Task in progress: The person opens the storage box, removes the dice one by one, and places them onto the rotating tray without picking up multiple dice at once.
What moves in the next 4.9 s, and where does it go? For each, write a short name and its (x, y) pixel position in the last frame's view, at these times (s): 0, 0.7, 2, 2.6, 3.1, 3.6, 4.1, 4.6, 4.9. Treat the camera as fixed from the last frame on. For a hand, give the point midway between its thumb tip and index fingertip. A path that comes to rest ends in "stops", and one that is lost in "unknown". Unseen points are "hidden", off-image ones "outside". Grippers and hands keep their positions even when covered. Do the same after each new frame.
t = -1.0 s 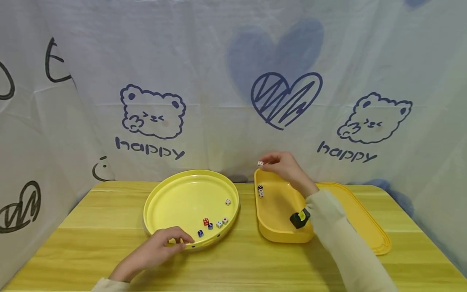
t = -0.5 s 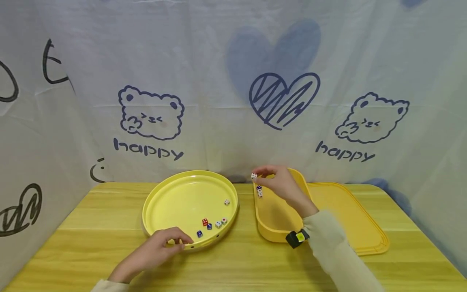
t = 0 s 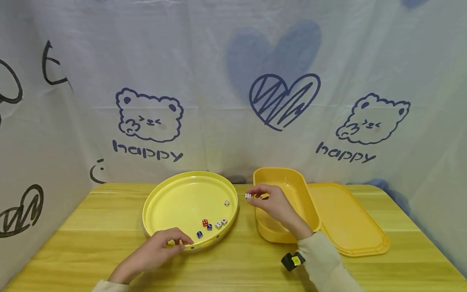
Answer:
white die: (248, 196) (237, 205) (215, 223) (214, 222) (200, 231) stops
right hand: (245, 194) (233, 203) (214, 221) (214, 219) (217, 218) (222, 211) (226, 201) (251, 161) (257, 159)

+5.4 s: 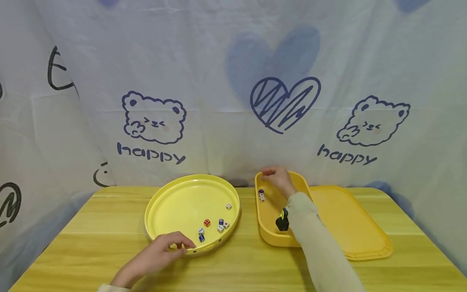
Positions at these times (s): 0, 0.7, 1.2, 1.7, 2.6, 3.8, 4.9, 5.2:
blue die: (261, 191) (261, 191) (260, 191) (260, 185) (254, 170) (247, 199) (219, 216) (217, 219)
right hand: (260, 173) (260, 188) (259, 189) (258, 185) (253, 169) (244, 195) (219, 213) (217, 216)

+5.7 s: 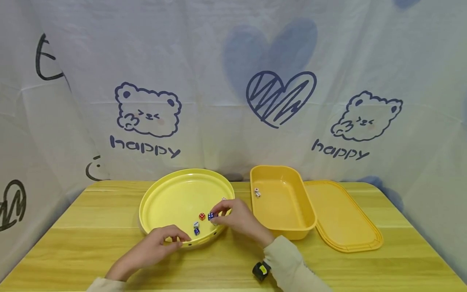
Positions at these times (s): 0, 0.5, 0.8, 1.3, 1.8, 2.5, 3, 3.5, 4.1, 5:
blue die: (211, 216) (200, 233) stops
white die: (257, 191) (257, 191) (257, 191) (257, 191) (257, 191) (257, 191) (256, 189) (256, 189) (260, 182) (265, 169)
right hand: (211, 214) (210, 214) (213, 214) (231, 181) (250, 163) (254, 180) (254, 187) (253, 187) (256, 182) (262, 168)

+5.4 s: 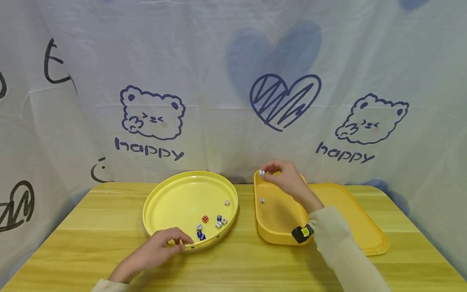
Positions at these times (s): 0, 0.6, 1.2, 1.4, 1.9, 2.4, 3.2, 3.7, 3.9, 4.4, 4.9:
white die: (262, 173) (248, 194) (230, 206) (221, 213) (214, 224) (213, 225) (210, 218) stops
right hand: (258, 172) (245, 194) (228, 204) (220, 210) (214, 221) (212, 222) (216, 218) (226, 198) (238, 179) (253, 168) (257, 170)

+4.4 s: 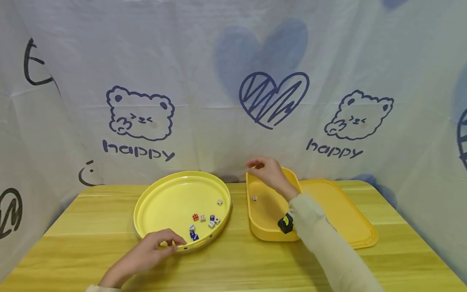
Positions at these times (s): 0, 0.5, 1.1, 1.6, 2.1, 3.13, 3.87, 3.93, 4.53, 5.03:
white die: (255, 199) (255, 199) (255, 199) (255, 199) (253, 196) (254, 181) (246, 173) (244, 175) (230, 201) (215, 212)
right hand: (245, 167) (249, 169) (251, 186) (251, 193) (249, 193) (251, 179) (244, 172) (243, 175) (228, 198) (214, 209)

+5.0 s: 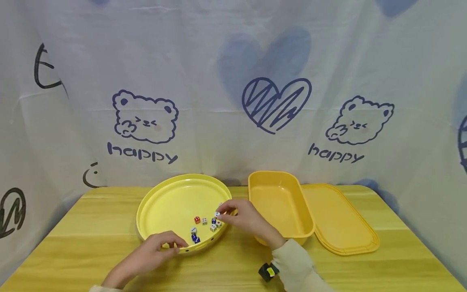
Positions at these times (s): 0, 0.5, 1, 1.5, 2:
white die: (217, 214) (204, 220) (206, 220) (203, 237) (203, 237)
right hand: (216, 212) (204, 217) (206, 218) (210, 215) (210, 216)

